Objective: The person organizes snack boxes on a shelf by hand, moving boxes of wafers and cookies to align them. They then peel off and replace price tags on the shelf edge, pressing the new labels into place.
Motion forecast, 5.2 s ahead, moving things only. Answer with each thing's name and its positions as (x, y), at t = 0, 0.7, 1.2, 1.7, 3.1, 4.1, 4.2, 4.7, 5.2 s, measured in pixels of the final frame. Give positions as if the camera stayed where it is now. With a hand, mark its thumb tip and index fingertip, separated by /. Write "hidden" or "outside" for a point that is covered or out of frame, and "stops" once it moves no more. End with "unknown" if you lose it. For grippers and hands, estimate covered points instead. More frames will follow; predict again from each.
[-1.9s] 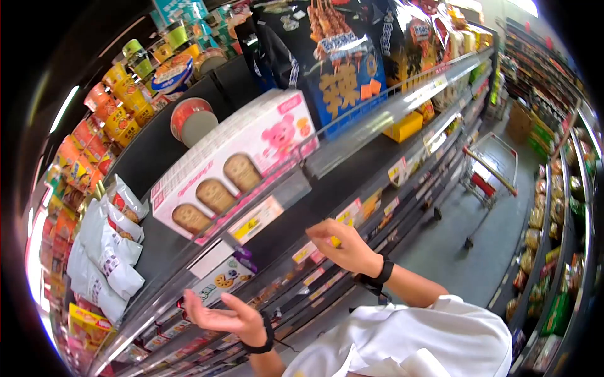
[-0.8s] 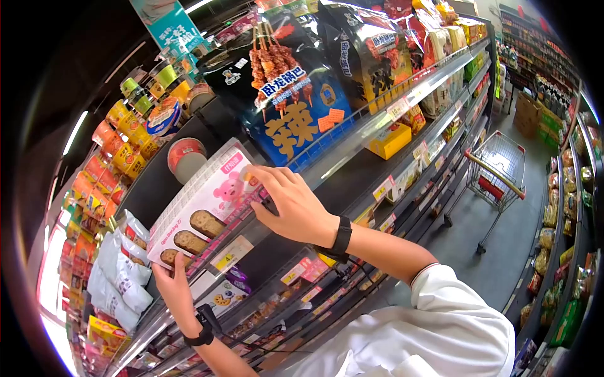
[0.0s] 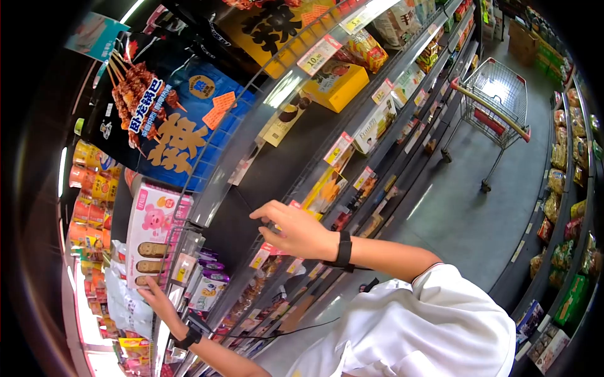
left hand: (146, 278)/(142, 277) outside unknown
right hand: (262, 237)/(253, 219) outside unknown

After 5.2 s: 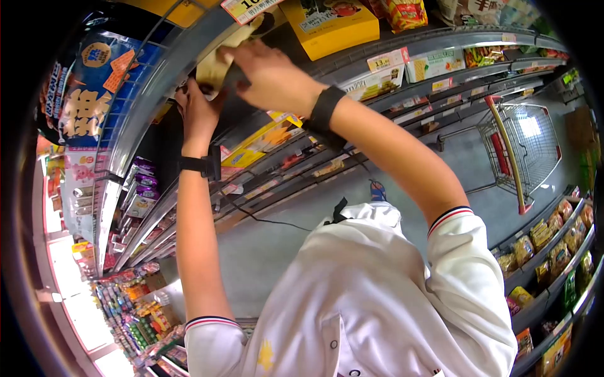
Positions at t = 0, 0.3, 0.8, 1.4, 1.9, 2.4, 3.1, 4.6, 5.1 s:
pale yellow 3 Layer cake box: (222, 58) (205, 86) (211, 89) (208, 91) (177, 124) (161, 140) (157, 149) (223, 56) (209, 73)
pale yellow 3 Layer cake box: hidden (247, 32) (247, 32) (247, 32) (240, 42) (253, 34) (223, 75) hidden hidden
left hand: (226, 89)/(192, 75) (210, 95)/(199, 79) (213, 104)/(200, 89) (208, 105)/(197, 92) (176, 133)/(170, 121) (178, 133)/(169, 122) (180, 132)/(170, 119) (193, 63)/(197, 58) (199, 70)/(202, 65)
right hand: (240, 85)/(226, 52) (235, 110)/(224, 72) (250, 101)/(250, 64) (252, 103)/(250, 69) (265, 35)/(264, 15) (275, 9)/outside (226, 68)/(237, 55) (289, 11)/(294, 5) (291, 13)/(295, 6)

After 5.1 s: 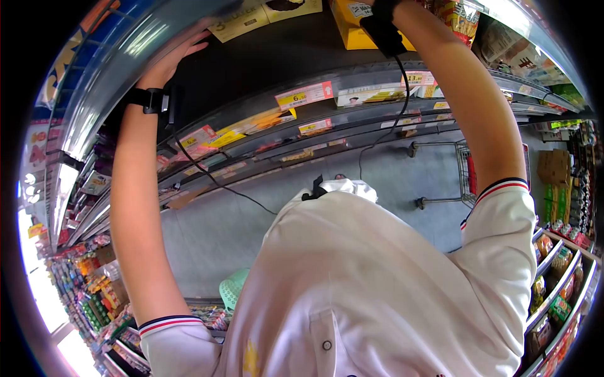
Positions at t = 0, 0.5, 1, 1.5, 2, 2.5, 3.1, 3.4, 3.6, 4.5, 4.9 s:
left hand: (202, 24)/(204, 20) (237, 135)/(231, 110) (298, 147)/(285, 103) (305, 149)/(283, 105) (307, 154)/(284, 110) (304, 149)/(283, 105) (303, 151)/(282, 107) (298, 152)/(280, 107) (298, 152)/(280, 107) (235, 173)/(214, 150) (174, 191)/(150, 181)
right hand: outside (358, 88)/(355, 69) (325, 137)/(324, 96) (318, 141)/(324, 97) (317, 142)/(324, 97) (317, 143)/(324, 97) (317, 143)/(325, 97) (315, 143)/(323, 98) (316, 142)/(322, 98) (313, 141)/(320, 98) (290, 149)/(298, 106)

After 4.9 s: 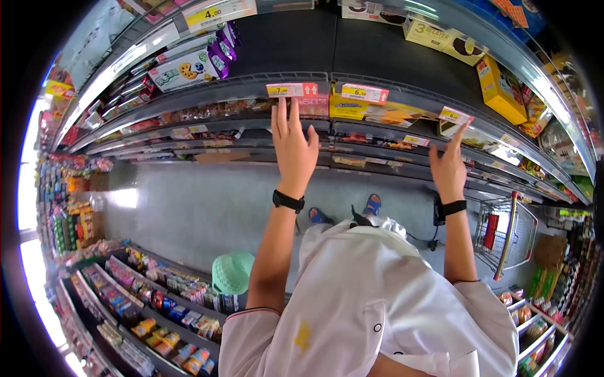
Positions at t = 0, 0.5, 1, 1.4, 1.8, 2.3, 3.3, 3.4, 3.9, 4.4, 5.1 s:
red and yellow 7.00 price tag: (292, 90) (292, 90) (291, 90) (290, 90) (287, 89) (282, 90) (232, 99) (225, 97) (181, 94) (213, 97) (191, 90)
left hand: (309, 127)/(297, 99) (275, 109)/(261, 90) (267, 91)/(261, 87) (264, 89)/(261, 87) (262, 87)/(257, 85) (261, 93)/(257, 85) (211, 100)/(212, 90) (201, 103)/(202, 94) (165, 101)/(164, 96) (177, 110)/(171, 99) (180, 110)/(175, 101)
right hand: (433, 148)/(459, 123) (311, 112)/(315, 91) (313, 91)/(315, 84) (312, 93)/(313, 87) (312, 99)/(311, 90) (293, 97)/(289, 78) (248, 96)/(243, 90) (238, 96)/(232, 91) (188, 95)/(186, 91) (212, 103)/(212, 98) (193, 94)/(195, 90)

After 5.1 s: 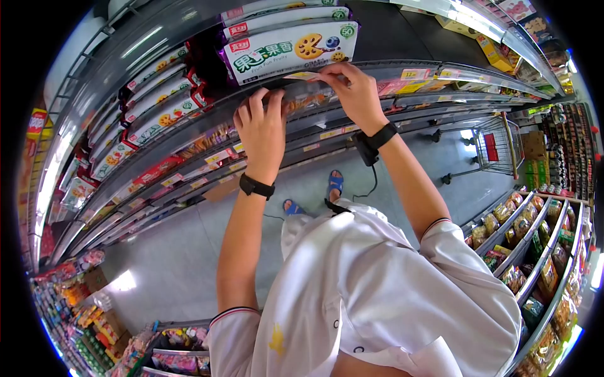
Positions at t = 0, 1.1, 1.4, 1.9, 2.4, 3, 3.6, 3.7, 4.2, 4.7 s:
red and yellow 7.00 price tag: (304, 75) (312, 98) (311, 107) (314, 109) (326, 108) (344, 100) (339, 90) (339, 91) (358, 125) (359, 123)
left hand: (285, 106)/(281, 92) (293, 106)/(292, 88) (289, 111)/(292, 92) (299, 108)/(303, 91) (302, 100)/(309, 84) (315, 98)/(324, 82) (311, 100)/(320, 83) (311, 102)/(319, 87) (290, 95)/(296, 102) (283, 92)/(285, 96)
right hand: (327, 77)/(326, 72) (333, 104)/(330, 97) (330, 106)/(326, 95) (331, 107)/(333, 98) (347, 109)/(341, 96) (363, 100)/(358, 90) (360, 97)/(356, 85) (360, 96)/(356, 85) (369, 129)/(371, 123) (370, 128)/(374, 123)

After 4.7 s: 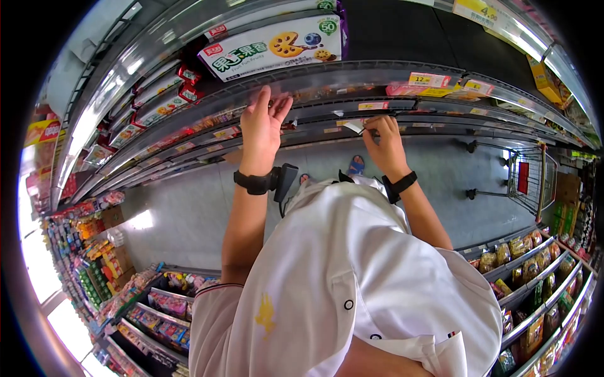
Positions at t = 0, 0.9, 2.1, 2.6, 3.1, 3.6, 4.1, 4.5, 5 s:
red and yellow 7.00 price tag: (354, 125) (356, 131) (358, 102) (335, 104) (329, 94) (305, 101) (307, 103) (309, 103) (304, 113)
left hand: (266, 89)/(271, 91) (269, 88)/(270, 91) (273, 97)/(265, 90) (273, 96)/(268, 91) (275, 95)/(273, 94) (276, 96)/(276, 97) (264, 100)/(257, 85) (267, 90)/(262, 84) (267, 93)/(264, 86)
right hand: (366, 132)/(370, 128) (368, 136)/(371, 132) (379, 102)/(378, 95) (358, 102)/(353, 93) (350, 94)/(348, 86) (326, 97)/(322, 90) (324, 95)/(320, 90) (328, 96)/(324, 91) (323, 107)/(322, 100)

